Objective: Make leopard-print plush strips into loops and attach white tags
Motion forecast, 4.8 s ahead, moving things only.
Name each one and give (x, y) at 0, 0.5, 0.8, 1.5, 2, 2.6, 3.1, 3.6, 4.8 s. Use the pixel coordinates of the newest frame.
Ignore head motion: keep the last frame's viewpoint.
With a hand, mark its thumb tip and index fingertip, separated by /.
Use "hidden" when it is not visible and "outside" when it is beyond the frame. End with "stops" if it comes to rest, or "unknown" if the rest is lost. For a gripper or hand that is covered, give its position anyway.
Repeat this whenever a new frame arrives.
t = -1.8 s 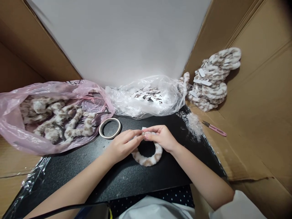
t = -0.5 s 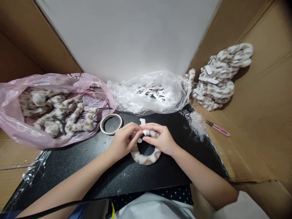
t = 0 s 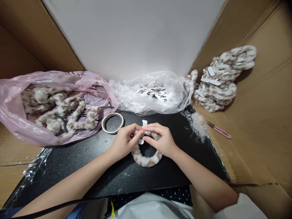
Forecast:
leopard-print plush loop: (147, 155) (149, 159) (149, 158) (141, 164) (146, 161) (147, 154) (143, 148) (142, 152) (150, 153)
white tag: (145, 125) (146, 133) (144, 136) (142, 140) (149, 131) (145, 135) (143, 141) (144, 141) (150, 135)
left hand: (144, 132)/(144, 134) (145, 136)/(142, 139) (144, 136)/(144, 133) (143, 134)/(144, 136) (146, 139)/(145, 142) (142, 133)/(145, 133) (144, 138)/(145, 137) (145, 138)/(146, 138) (147, 142)/(150, 144)
right hand: (143, 137)/(141, 131) (148, 135)/(151, 128) (148, 139)/(148, 137) (148, 144)/(149, 145) (151, 131)/(158, 128) (148, 140)/(149, 141) (148, 143)/(152, 140) (155, 139)/(152, 132) (147, 136)/(154, 126)

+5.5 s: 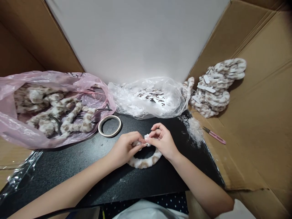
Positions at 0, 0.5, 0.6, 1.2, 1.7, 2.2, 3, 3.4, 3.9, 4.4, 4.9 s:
white tag: (146, 139) (145, 142) (144, 142) (142, 146) (144, 142) (145, 142) (141, 146) (149, 134) (147, 136) (148, 134) (146, 138)
left hand: (145, 144)/(144, 146) (144, 144)/(140, 147) (144, 143)/(139, 146) (145, 143)/(144, 138) (139, 143)/(141, 143) (140, 144)/(141, 144) (144, 142)/(139, 140) (130, 123)/(130, 127) (143, 135)/(141, 142) (139, 137)/(137, 125) (141, 141)/(144, 143)
right hand: (144, 139)/(152, 131) (143, 143)/(151, 131) (143, 144)/(151, 133) (148, 148)/(148, 138) (145, 147)/(148, 131) (145, 149)/(147, 131) (145, 141)/(146, 141) (149, 137)/(156, 137) (152, 126)/(148, 135) (144, 138)/(148, 134) (147, 134)/(146, 137)

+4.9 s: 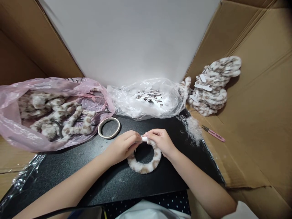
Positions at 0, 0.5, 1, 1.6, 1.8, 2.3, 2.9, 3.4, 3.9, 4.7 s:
leopard-print plush loop: (144, 161) (144, 161) (143, 164) (142, 167) (142, 166) (142, 167) (142, 164) (140, 163) (140, 164) (142, 151)
white tag: (144, 139) (143, 139) (142, 142) (142, 143) (142, 142) (142, 143) (143, 142) (141, 146) (141, 145) (143, 142)
left hand: (139, 142)/(142, 143) (140, 141)/(141, 142) (139, 142)/(141, 143) (140, 144)/(142, 141) (139, 144)/(143, 138) (137, 144)/(141, 143) (137, 144)/(141, 140) (140, 144)/(136, 147) (140, 142)/(136, 145) (139, 146)/(140, 148)
right hand: (145, 134)/(144, 137) (143, 136)/(141, 139) (142, 142)/(143, 142) (140, 148)/(148, 141) (142, 147)/(147, 141) (140, 151)/(144, 143) (139, 144)/(148, 151) (137, 148)/(144, 150) (135, 150)/(142, 150) (139, 147)/(142, 147)

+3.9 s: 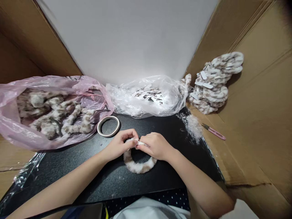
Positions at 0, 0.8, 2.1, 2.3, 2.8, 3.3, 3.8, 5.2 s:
leopard-print plush loop: (140, 162) (141, 150) (144, 144) (141, 153) (142, 159) (141, 160) (142, 167) (229, 63)
white tag: (141, 143) (142, 141) (147, 128) (142, 132) (141, 134) (138, 136) (140, 141) hidden
left hand: (139, 140)/(136, 144) (139, 144)/(139, 146) (137, 135)/(139, 123) (137, 134)/(138, 131) (140, 135)/(138, 141) (139, 134)/(136, 142) (142, 142)/(138, 148) (136, 134)/(137, 130)
right hand: (135, 148)/(142, 148) (139, 146)/(142, 145) (147, 126)/(147, 126) (141, 133)/(141, 130) (142, 135)/(140, 136) (139, 139)/(138, 142) (140, 149)/(143, 145) (225, 74)/(223, 65)

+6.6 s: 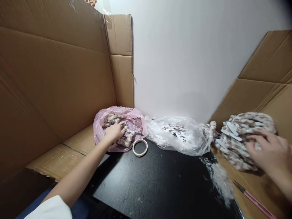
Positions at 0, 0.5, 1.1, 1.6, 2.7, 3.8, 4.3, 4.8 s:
leopard-print plush strip: (123, 136) (127, 129) (169, 141) (181, 131) (181, 136) (162, 136) (147, 134) (157, 137)
left hand: (126, 129)/(124, 127) (129, 122)/(129, 126) (166, 141)/(159, 147) (163, 131)/(159, 137) (159, 139)/(158, 141) (144, 122)/(137, 126) (119, 119)/(116, 120) (124, 128)/(119, 131)

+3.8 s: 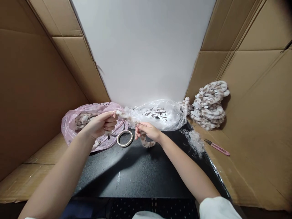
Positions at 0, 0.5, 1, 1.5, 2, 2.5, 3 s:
leopard-print plush strip: (133, 122) (121, 124) (132, 124) (144, 135) (136, 149) (132, 159) (119, 171)
left hand: (117, 114)/(110, 120) (90, 118)/(85, 120) (100, 126)/(93, 131) (109, 134)/(111, 136) (97, 145)/(95, 147) (86, 154)/(83, 157) (66, 164)/(57, 173)
right hand: (132, 125)/(135, 133) (144, 134)/(150, 138) (164, 127)/(170, 132) (179, 133)/(185, 139) (177, 152)/(182, 160) (174, 152)/(177, 159) (150, 162)/(150, 167)

